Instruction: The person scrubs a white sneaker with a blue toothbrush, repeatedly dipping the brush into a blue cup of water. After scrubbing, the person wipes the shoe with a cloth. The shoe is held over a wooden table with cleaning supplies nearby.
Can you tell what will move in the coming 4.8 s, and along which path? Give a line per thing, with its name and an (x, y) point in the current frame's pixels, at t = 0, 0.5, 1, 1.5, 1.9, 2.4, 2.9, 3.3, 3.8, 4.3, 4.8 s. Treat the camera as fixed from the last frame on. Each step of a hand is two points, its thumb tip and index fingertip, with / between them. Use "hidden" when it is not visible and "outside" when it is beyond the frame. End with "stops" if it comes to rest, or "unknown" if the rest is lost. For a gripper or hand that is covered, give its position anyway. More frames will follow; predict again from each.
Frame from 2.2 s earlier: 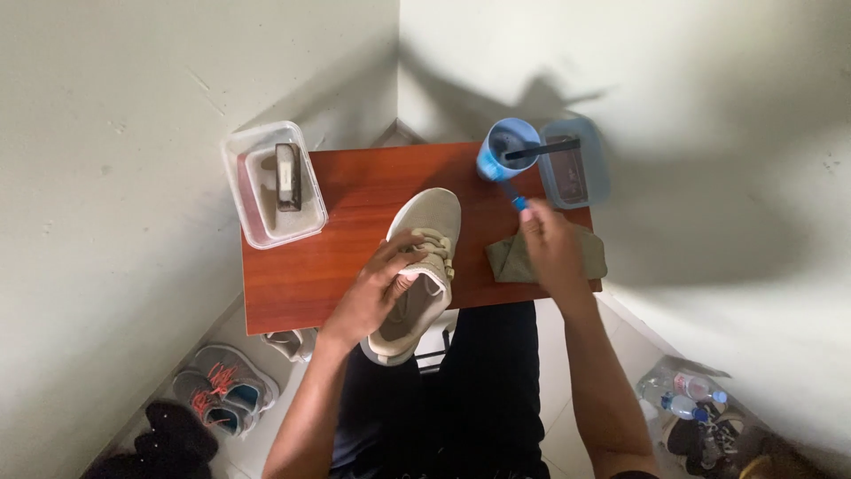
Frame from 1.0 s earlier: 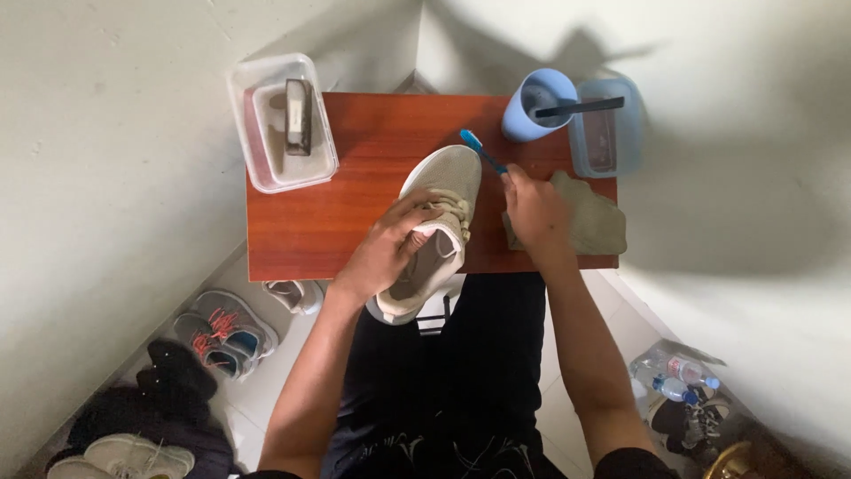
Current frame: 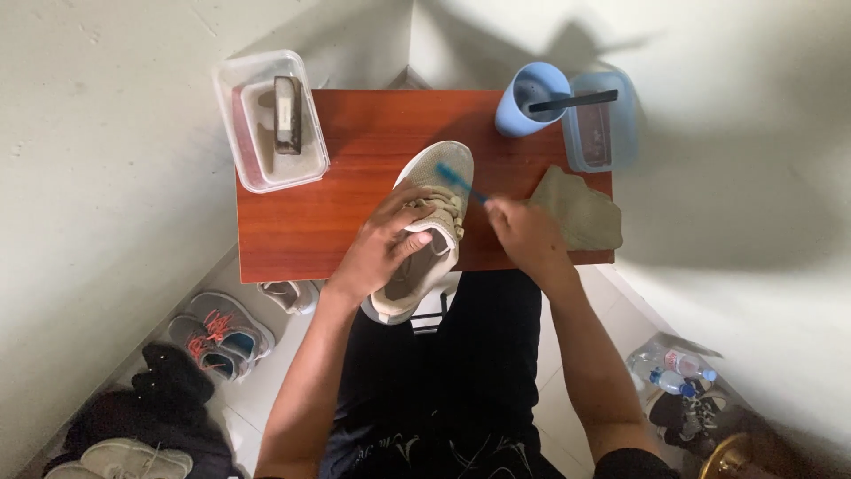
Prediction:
blue toothbrush: (469, 189) (481, 182) (456, 185) (469, 171) (493, 173) (467, 192) (455, 199) (459, 159) (479, 196) (476, 210) (468, 162)
left hand: (433, 235)/(437, 212) (437, 233)/(439, 209) (431, 229)/(436, 208) (427, 227)/(435, 207) (426, 227)/(433, 207) (427, 224)/(433, 205) (428, 222)/(433, 206) (424, 224)/(431, 205) (423, 220)/(430, 204) stops
right hand: (490, 199)/(494, 223) (501, 197)/(503, 192) (487, 205)/(494, 220) (488, 190)/(493, 207) (512, 190)/(511, 226) (490, 202)/(503, 235) (478, 213)/(492, 234) (481, 181)/(486, 177) (505, 215)/(498, 217) (497, 238)/(493, 219) (483, 196)/(484, 177)

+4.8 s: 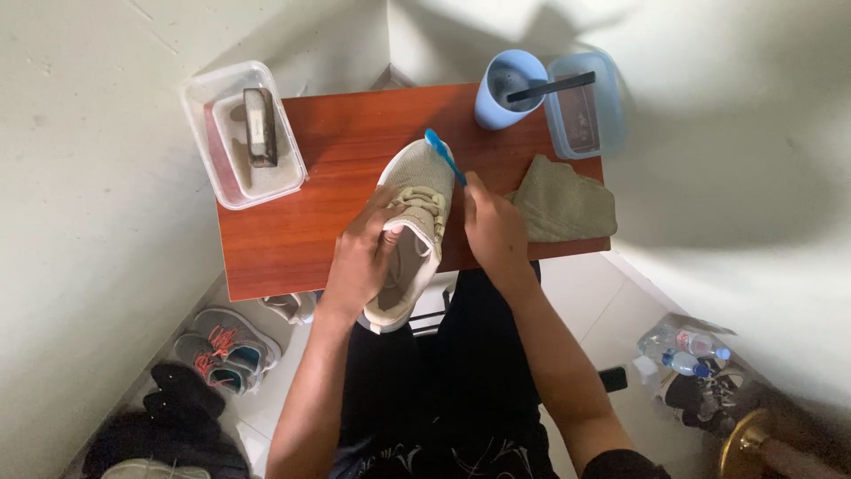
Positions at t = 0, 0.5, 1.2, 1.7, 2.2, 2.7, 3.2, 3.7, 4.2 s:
blue toothbrush: (451, 161) (458, 171) (440, 175) (441, 162) (441, 168) (468, 198) (465, 179) (463, 206) (437, 195)
right hand: (469, 195)/(469, 175) (482, 201)/(478, 180) (470, 195)/(472, 200) (471, 189)/(470, 183) (474, 190)/(473, 195) (486, 219)/(475, 227) (477, 206)/(470, 193) (476, 232)/(476, 216) (472, 219)/(455, 199)

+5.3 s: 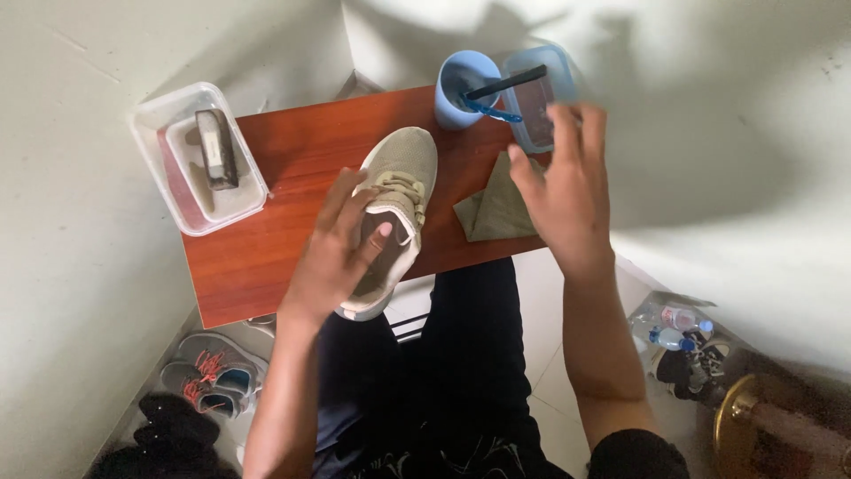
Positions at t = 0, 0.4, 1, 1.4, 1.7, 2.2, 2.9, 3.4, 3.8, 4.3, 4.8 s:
white sneaker: (390, 217) (396, 219) (396, 219) (396, 219) (396, 219) (374, 218) (354, 217) (339, 211) (339, 207) (343, 213) (344, 213)
grey-green cloth: (503, 205) (515, 197) (526, 195) (535, 207) (502, 209) (478, 192) (416, 178) (374, 233) (353, 268) (383, 286) (369, 270)
left hand: (393, 228)/(378, 195) (475, 264)/(472, 242) (497, 220)/(506, 210) (518, 244)/(527, 214) (492, 286)/(501, 265) (358, 278)/(332, 276) (338, 281)/(318, 283) (329, 281)/(310, 285) (313, 273)/(298, 283) (301, 277)/(296, 281) (306, 284)/(312, 286)
right hand: (515, 148)/(550, 112) (540, 228)/(539, 197) (534, 219)/(536, 208) (512, 238)/(539, 211) (487, 237)/(525, 207) (480, 205)/(501, 163) (410, 188)/(446, 141) (372, 242)/(382, 206) (368, 272)/(354, 244) (398, 294)/(384, 261) (374, 274)/(380, 244)

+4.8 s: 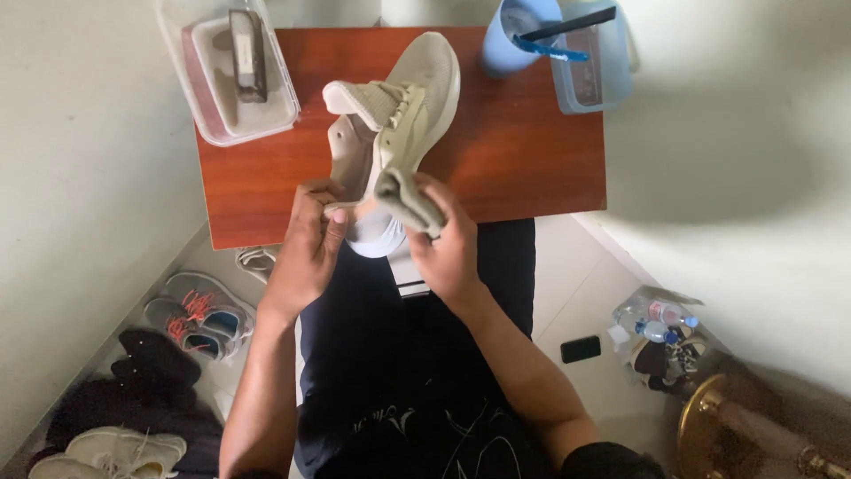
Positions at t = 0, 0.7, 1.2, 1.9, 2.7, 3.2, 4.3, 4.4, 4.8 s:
white sneaker: (391, 137) (406, 145) (403, 142) (407, 165) (405, 170) (409, 167) (409, 168) (413, 168) (405, 171)
grey-green cloth: (408, 201) (451, 216) (411, 260) (463, 125) (464, 99) (465, 134) (510, 169) (532, 165) (562, 170)
left hand: (342, 208)/(343, 213) (379, 217)/(365, 221) (374, 217)/(358, 220) (360, 246)/(362, 242) (358, 252)/(361, 236) (372, 240)/(363, 236) (384, 242)/(370, 229) (404, 238)/(388, 222) (541, 223)/(550, 208)
right hand: (406, 212)/(419, 179) (452, 221)/(463, 191) (411, 272)/(414, 239) (470, 135)/(470, 101) (488, 117)/(470, 90) (470, 152)/(467, 118) (508, 160)/(527, 138) (537, 153)/(562, 137) (571, 147)/(596, 149)

